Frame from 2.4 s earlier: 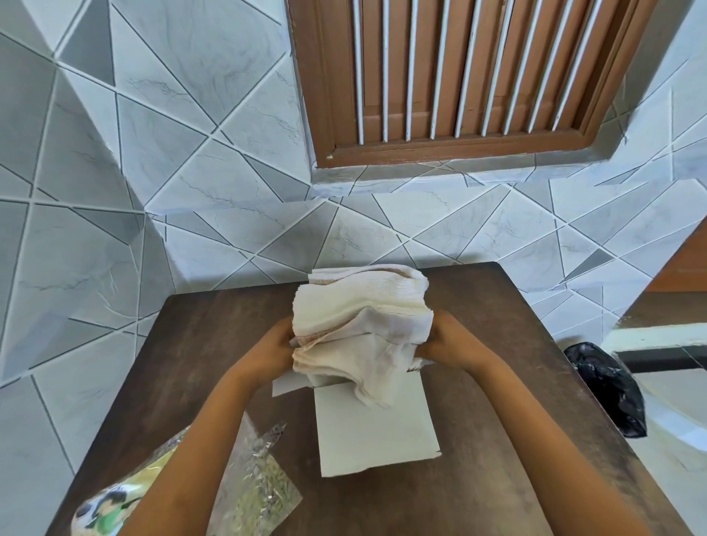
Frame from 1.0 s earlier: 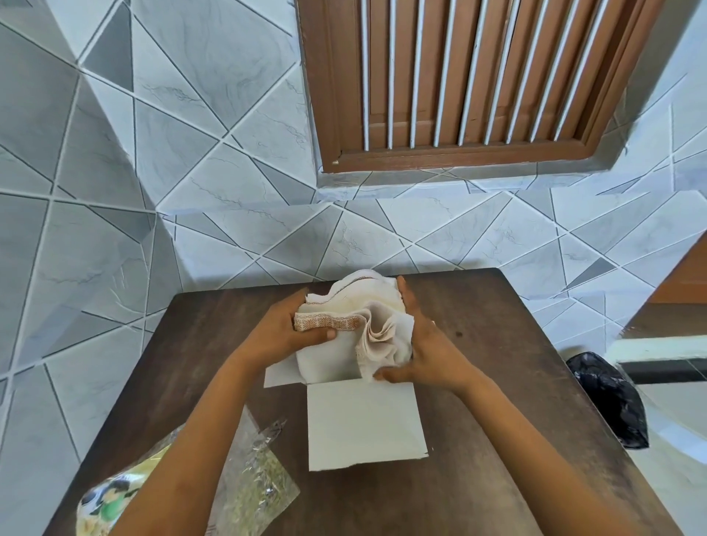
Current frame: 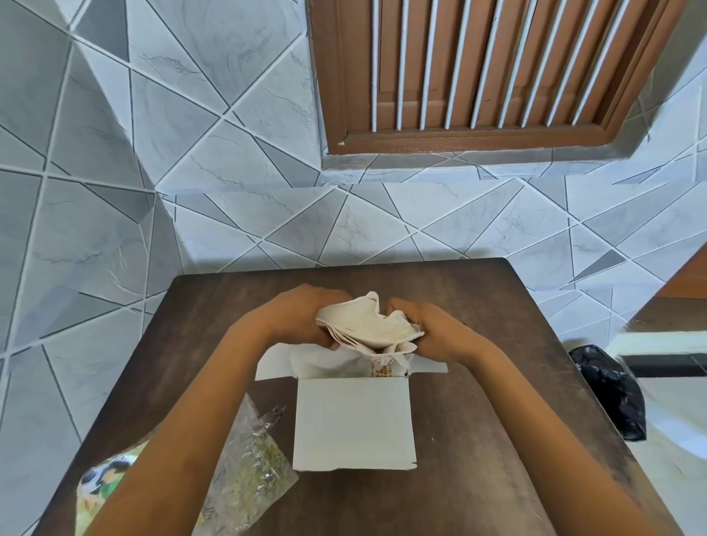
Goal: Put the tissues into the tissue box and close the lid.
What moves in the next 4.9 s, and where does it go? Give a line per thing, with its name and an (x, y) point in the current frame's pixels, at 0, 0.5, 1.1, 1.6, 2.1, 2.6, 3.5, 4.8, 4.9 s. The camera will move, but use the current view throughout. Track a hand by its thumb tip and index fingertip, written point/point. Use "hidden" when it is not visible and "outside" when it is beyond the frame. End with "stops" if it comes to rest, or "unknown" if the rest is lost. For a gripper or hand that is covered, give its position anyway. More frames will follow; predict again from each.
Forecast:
stack of white tissues: (369, 329) (367, 339) (350, 348) (348, 349) (346, 360) (360, 351) (378, 326) (366, 331) (366, 331)
black cardboard tissue box: (353, 396) (353, 396) (353, 396) (353, 396) (353, 396) (353, 396) (353, 396) (378, 371) (376, 370)
left hand: (336, 346)/(353, 317) (338, 353)/(349, 327) (341, 350)/(346, 339) (340, 354)/(340, 342) (326, 362)/(337, 349) (336, 349)/(341, 337) (380, 336)/(368, 308) (301, 315)/(292, 290) (293, 320)/(273, 299)
right hand: (396, 340)/(402, 330) (381, 353)/(371, 334) (340, 362)/(354, 321) (354, 362)/(351, 327) (367, 373)/(352, 332) (377, 373)/(361, 319) (374, 349)/(376, 290) (426, 309)/(441, 285) (431, 313)/(449, 298)

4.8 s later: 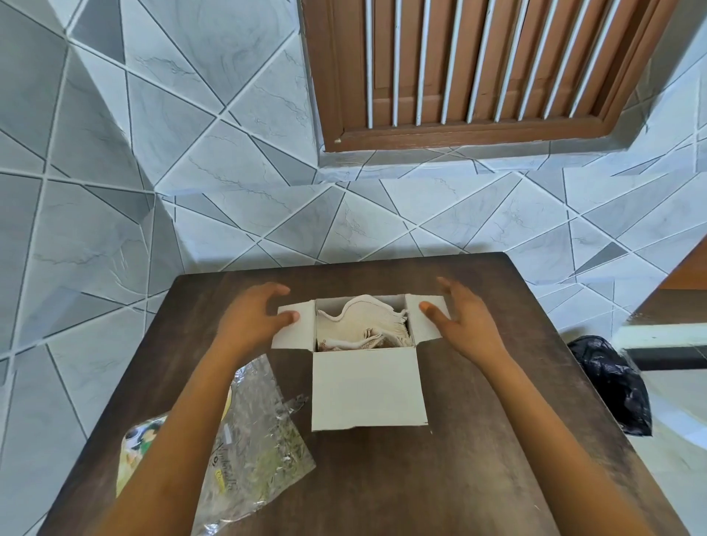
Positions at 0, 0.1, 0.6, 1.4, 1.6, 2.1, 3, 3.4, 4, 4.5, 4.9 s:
stack of white tissues: (361, 326) (361, 326) (361, 326) (374, 332) (382, 324) hidden hidden hidden hidden hidden hidden
black cardboard tissue box: (365, 360) (365, 360) (362, 362) (363, 320) (363, 310) (344, 298) (350, 326) (351, 327) (354, 328) (348, 329) (352, 319)
left hand: (298, 311)/(289, 287) (290, 316)/(270, 296) (318, 297)/(327, 301) (350, 353)/(337, 336) (362, 335)/(351, 323) (371, 329)/(367, 330) (320, 347)/(296, 345) (321, 347)/(295, 346) (322, 344)/(297, 344) (323, 346)/(293, 318) (323, 353)/(313, 323)
right hand: (421, 302)/(436, 279) (426, 307)/(445, 292) (385, 306)/(388, 302) (403, 327)/(394, 299) (405, 316)/(405, 288) (390, 335)/(392, 315) (402, 339)/(436, 305) (414, 317)/(420, 320) (403, 317)/(404, 312) (384, 330)/(400, 312) (377, 343)/(388, 315)

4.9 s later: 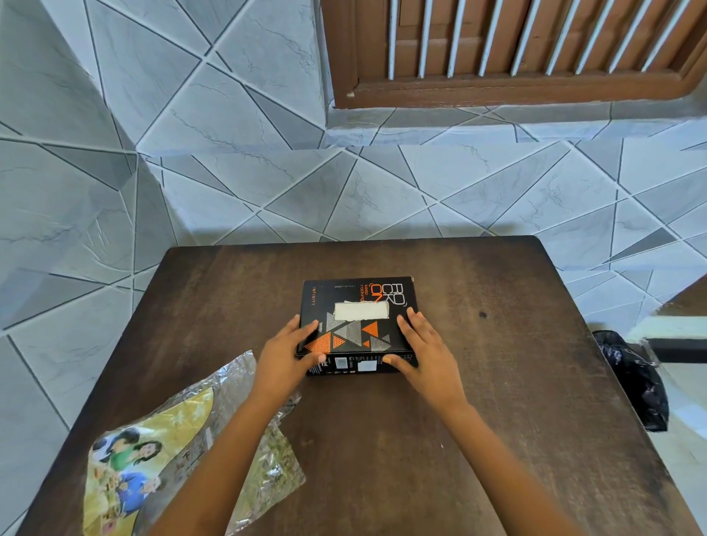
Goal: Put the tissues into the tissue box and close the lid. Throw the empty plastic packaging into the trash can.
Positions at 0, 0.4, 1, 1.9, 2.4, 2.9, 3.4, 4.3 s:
black cardboard tissue box: (359, 324) (367, 274) (363, 264) stops
clear and yellow plastic packaging: (190, 444) (190, 444) (190, 444) (209, 449) (217, 468) (256, 472) (354, 434) outside
left hand: (324, 355)/(314, 318) (337, 289)/(328, 266) (325, 299)/(318, 272) (158, 511)/(116, 473) (188, 488)/(190, 454) (233, 480)/(246, 468) (334, 463)/(340, 435) outside
right hand: (387, 352)/(400, 313) (393, 291)/(402, 259) (387, 287)/(392, 260) (235, 464)/(256, 408) (203, 529)/(182, 484) (235, 521)/(242, 462) (361, 482)/(369, 452) outside

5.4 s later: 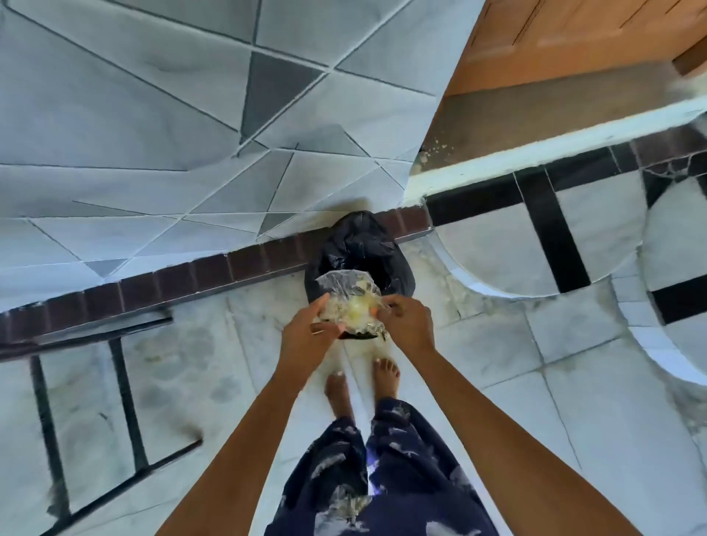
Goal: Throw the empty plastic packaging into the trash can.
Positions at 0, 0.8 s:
clear and yellow plastic packaging: (351, 304) (355, 284)
left hand: (349, 324)/(332, 292) (349, 296)/(349, 298)
right hand: (372, 305)/(376, 301) (364, 295)/(363, 283)

